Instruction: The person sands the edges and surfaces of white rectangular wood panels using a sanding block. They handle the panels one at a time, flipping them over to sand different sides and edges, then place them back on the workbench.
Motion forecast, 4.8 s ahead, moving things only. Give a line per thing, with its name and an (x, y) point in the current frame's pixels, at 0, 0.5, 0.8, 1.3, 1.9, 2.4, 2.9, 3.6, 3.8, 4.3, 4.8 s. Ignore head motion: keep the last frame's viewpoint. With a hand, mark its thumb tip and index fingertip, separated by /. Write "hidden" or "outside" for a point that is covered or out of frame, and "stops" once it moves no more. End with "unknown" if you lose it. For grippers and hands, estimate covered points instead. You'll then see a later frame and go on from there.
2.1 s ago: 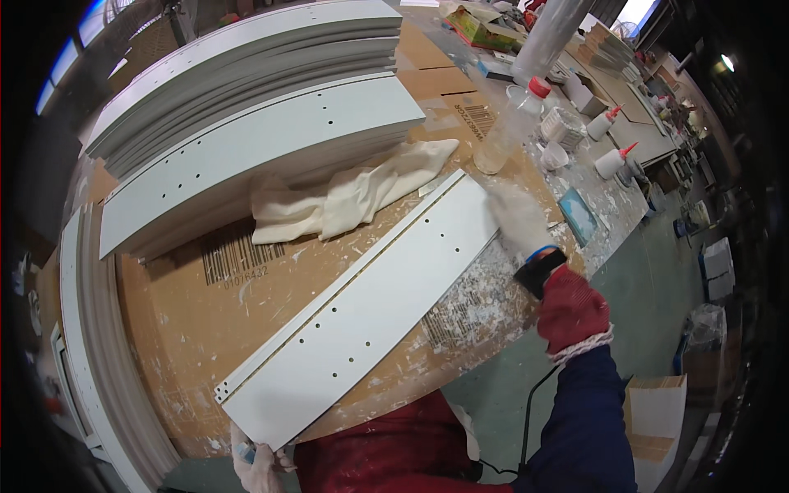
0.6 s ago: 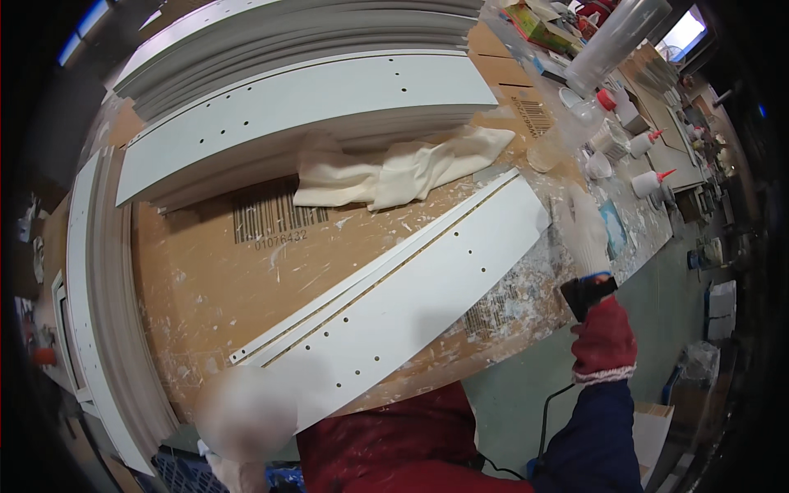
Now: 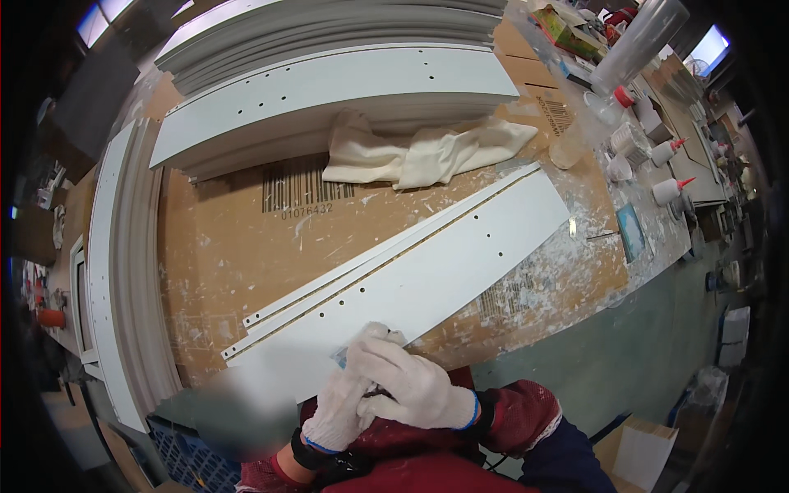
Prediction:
white wood panel: (404, 286) (419, 276) (423, 268) (410, 277) (417, 283) (415, 287) (415, 289) (416, 288) (414, 288) (411, 286) (410, 278)
small blue sanding block: (344, 357) (500, 287) (551, 274) (558, 192) (532, 163) hidden hidden hidden hidden hidden hidden
left hand: (380, 393)/(381, 350) (401, 364)/(376, 299) (447, 409)/(458, 371) (232, 384)/(230, 381) (249, 389)/(244, 374) (248, 389)/(241, 374) (248, 390)/(241, 374) (249, 389)/(241, 374) (249, 389)/(242, 375) (246, 390)/(237, 379) (247, 395)/(234, 379)
right hand: (367, 399)/(354, 359) (510, 300)/(507, 272) (573, 268)/(555, 262) (572, 187)/(564, 178) (539, 160)/(540, 161) (527, 154)/(529, 156) (523, 154)/(527, 156) (527, 159)/(529, 158) (528, 160)/(528, 159) (526, 162)/(528, 159) (544, 160)/(550, 158)

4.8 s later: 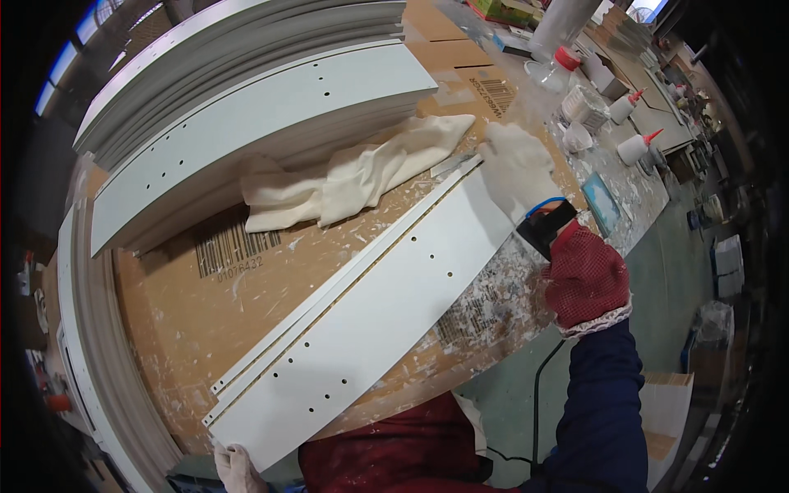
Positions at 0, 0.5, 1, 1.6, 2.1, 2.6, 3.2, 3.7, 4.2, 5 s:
white wood panel: (370, 303) (367, 298) (370, 293) (363, 295) (364, 299) (356, 339) (334, 380) (343, 341) (358, 318) (351, 328)
small blue sanding block: hidden (547, 178) (546, 214) (531, 217) (519, 236) (538, 209) (522, 186) (512, 162) (541, 214) (541, 176)
left hand: (241, 451)/(227, 437) (246, 449)/(211, 434) (254, 442)/(229, 425) (255, 443)/(225, 424) (253, 443)/(226, 424) (249, 437)/(236, 424) (258, 473)/(241, 463) (268, 473)/(263, 472) (252, 456)/(259, 445) (232, 476)/(238, 463)
right hand: (483, 151)/(490, 147) (544, 187)/(539, 173) (547, 219)/(542, 210) (530, 225)/(539, 218) (522, 244)/(526, 232) (553, 207)/(544, 202) (538, 181)/(527, 175) (526, 168)/(519, 152) (546, 225)/(546, 205) (543, 203)/(551, 197)

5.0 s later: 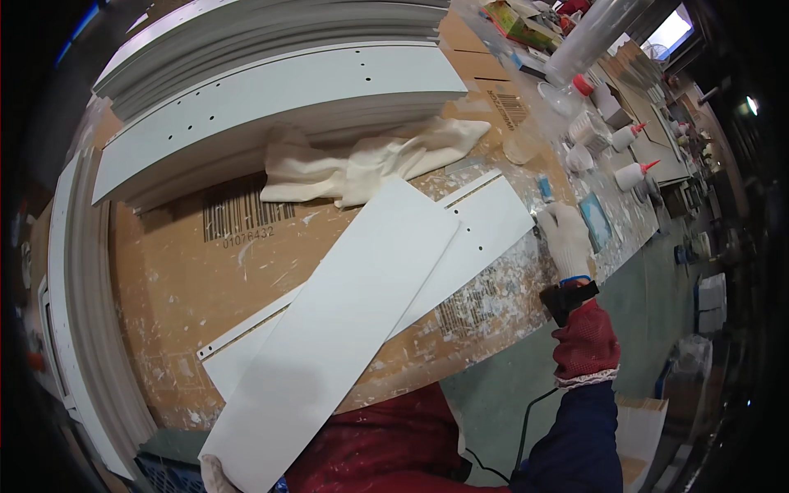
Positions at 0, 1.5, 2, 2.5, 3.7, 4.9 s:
white wood panel: (345, 314) (349, 330) (341, 339) (345, 335) (348, 336) (354, 336)
thin metal scraper blade: (538, 229) hidden hidden (368, 310) (444, 212) (417, 187)
left hand: (208, 456)/(214, 444) (225, 466)/(224, 449) (226, 469)/(224, 451) (223, 467)/(223, 452) stops
right hand: (544, 213)/(551, 210) (537, 212)/(546, 212) (538, 215)/(543, 216) (395, 317)/(394, 307) (453, 236)/(463, 233) (411, 196)/(415, 186)

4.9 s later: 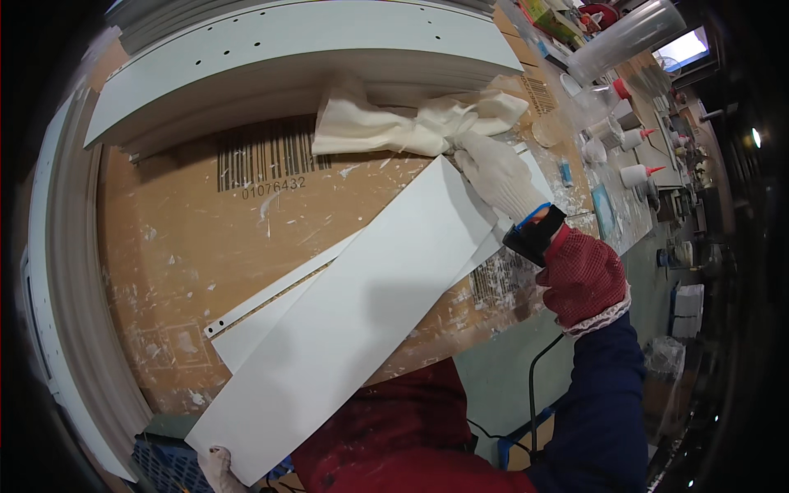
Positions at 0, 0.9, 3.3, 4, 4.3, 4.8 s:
white wood panel: (364, 302) (360, 303) hidden (352, 289) stops
thin metal scraper blade: (454, 153) hidden (487, 209) (494, 196) (494, 195) (508, 183)
cream cloth rag: (422, 126) (424, 128) (458, 126) stops
right hand: (448, 161)/(450, 152) (460, 143)/(468, 139) (498, 219)/(500, 210) (504, 203)/(504, 197) (504, 206)/(505, 199) (507, 195)/(508, 187)

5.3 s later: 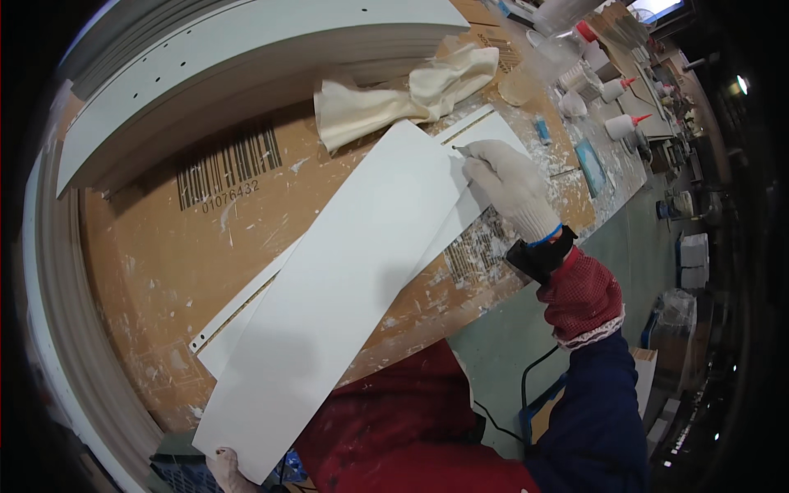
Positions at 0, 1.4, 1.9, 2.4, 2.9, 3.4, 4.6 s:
white wood panel: (343, 283) (338, 298) (317, 325) (313, 334) (297, 358) (277, 393) (350, 257)
thin metal scraper blade: (460, 149) (420, 173) (393, 200) (362, 231) (329, 265) (256, 451) (535, 190)
left hand: (219, 443)/(214, 428) (244, 436)/(244, 429) (213, 447)/(237, 406) (282, 418)/(249, 398) (282, 414)/(253, 391) (214, 442)/(227, 401) (263, 424)/(262, 406)
right hand: (468, 164)/(468, 155) (424, 185)/(427, 177) (301, 302)/(289, 289) (242, 419)/(230, 416) (329, 284)/(329, 266) (280, 452)/(267, 444) (546, 163)/(546, 169)

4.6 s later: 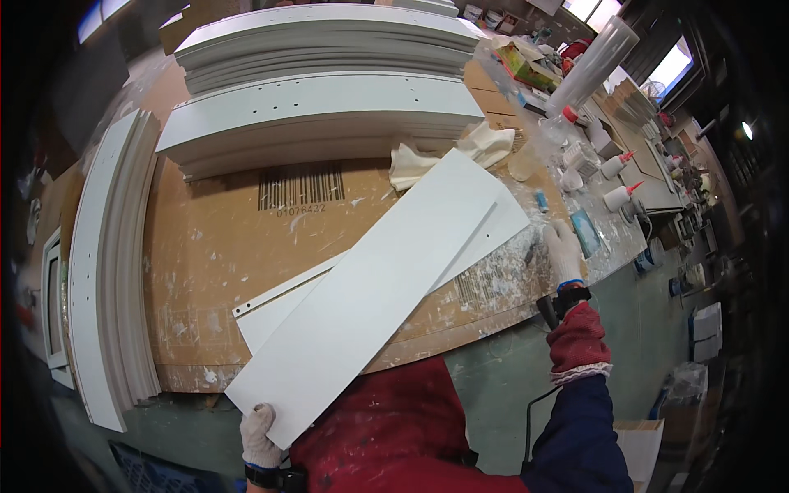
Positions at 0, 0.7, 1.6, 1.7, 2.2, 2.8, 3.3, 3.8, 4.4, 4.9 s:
white wood panel: (380, 283) (400, 259) (388, 254) (385, 258) (391, 262) (402, 262) (388, 288) (351, 318) (334, 331) (335, 332)
small blue sanding block: (541, 200) (540, 200) (567, 178) (565, 176) (587, 177) (587, 218) (527, 262) (328, 432) (324, 430) (320, 427)
left hand: (267, 409)/(270, 396) (294, 379)/(309, 385) (258, 372)/(279, 387) (251, 374)/(279, 389) (252, 373)/(276, 385) (271, 374)/(288, 388) (286, 397)/(288, 386) (291, 366)/(317, 388) stops
right hand: (545, 228)/(545, 234) (534, 208)/(545, 202) (573, 185)/(575, 176) (571, 186)/(571, 179) (593, 181)/(591, 179) (590, 216)/(594, 216) (544, 259)/(535, 251) (350, 435)/(343, 407) (346, 431)/(341, 407) (341, 431)/(338, 406)

